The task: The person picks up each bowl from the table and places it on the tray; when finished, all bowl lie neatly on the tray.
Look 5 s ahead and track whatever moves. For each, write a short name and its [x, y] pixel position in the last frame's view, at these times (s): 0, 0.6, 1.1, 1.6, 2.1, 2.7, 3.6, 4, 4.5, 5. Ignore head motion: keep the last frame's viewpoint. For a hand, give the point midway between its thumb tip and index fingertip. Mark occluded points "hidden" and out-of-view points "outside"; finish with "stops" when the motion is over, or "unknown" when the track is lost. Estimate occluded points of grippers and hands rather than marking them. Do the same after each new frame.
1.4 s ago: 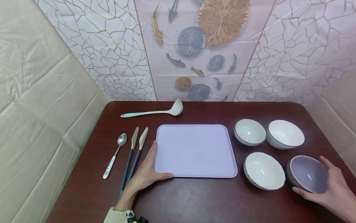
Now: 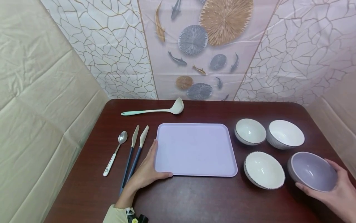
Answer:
purple bowl: [313, 172] [264, 128] [188, 121] [173, 126] [173, 129] [173, 129] stops
right hand: [314, 170] [267, 128] [195, 120] [180, 124] [179, 128] [179, 129] [206, 116] [279, 118] [305, 135] [295, 134]

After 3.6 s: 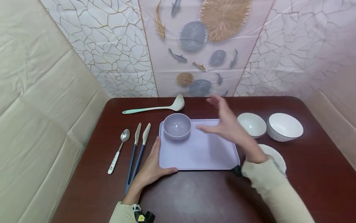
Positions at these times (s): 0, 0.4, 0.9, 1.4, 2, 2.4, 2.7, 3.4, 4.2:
white bowl with thin dark rim: [285, 127] [285, 127] [285, 127] [285, 127] [285, 128] [288, 122] [284, 114] [215, 105] [207, 119]
right hand: [208, 112] [278, 111] [304, 128] [294, 127] [290, 126] [294, 120] [289, 112] [221, 105] [212, 119]

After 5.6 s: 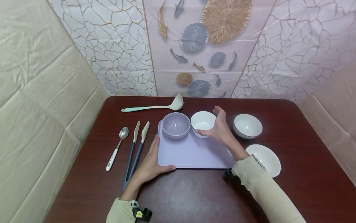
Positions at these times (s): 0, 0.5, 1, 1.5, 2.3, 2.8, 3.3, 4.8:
white bowl with scalloped rim: [263, 161] [263, 161] [263, 161] [263, 161] [262, 161] [266, 149] [266, 148] [189, 147]
right hand: [209, 118] [234, 113] [296, 133] [294, 148] [266, 161] [271, 150] [271, 149] [196, 145]

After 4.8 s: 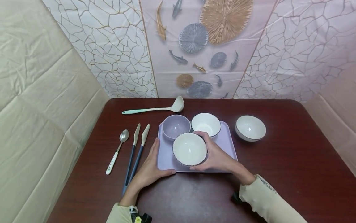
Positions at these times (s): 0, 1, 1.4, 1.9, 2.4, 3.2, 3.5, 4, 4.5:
right hand: [196, 149] [193, 153] [197, 151] [240, 142] [278, 139] [273, 136] [263, 131] [257, 129] [256, 127]

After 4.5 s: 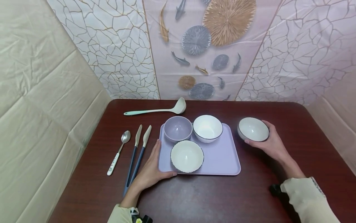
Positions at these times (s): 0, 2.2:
small gray-white bowl: [253, 131] [225, 157]
right hand: [259, 129] [230, 156]

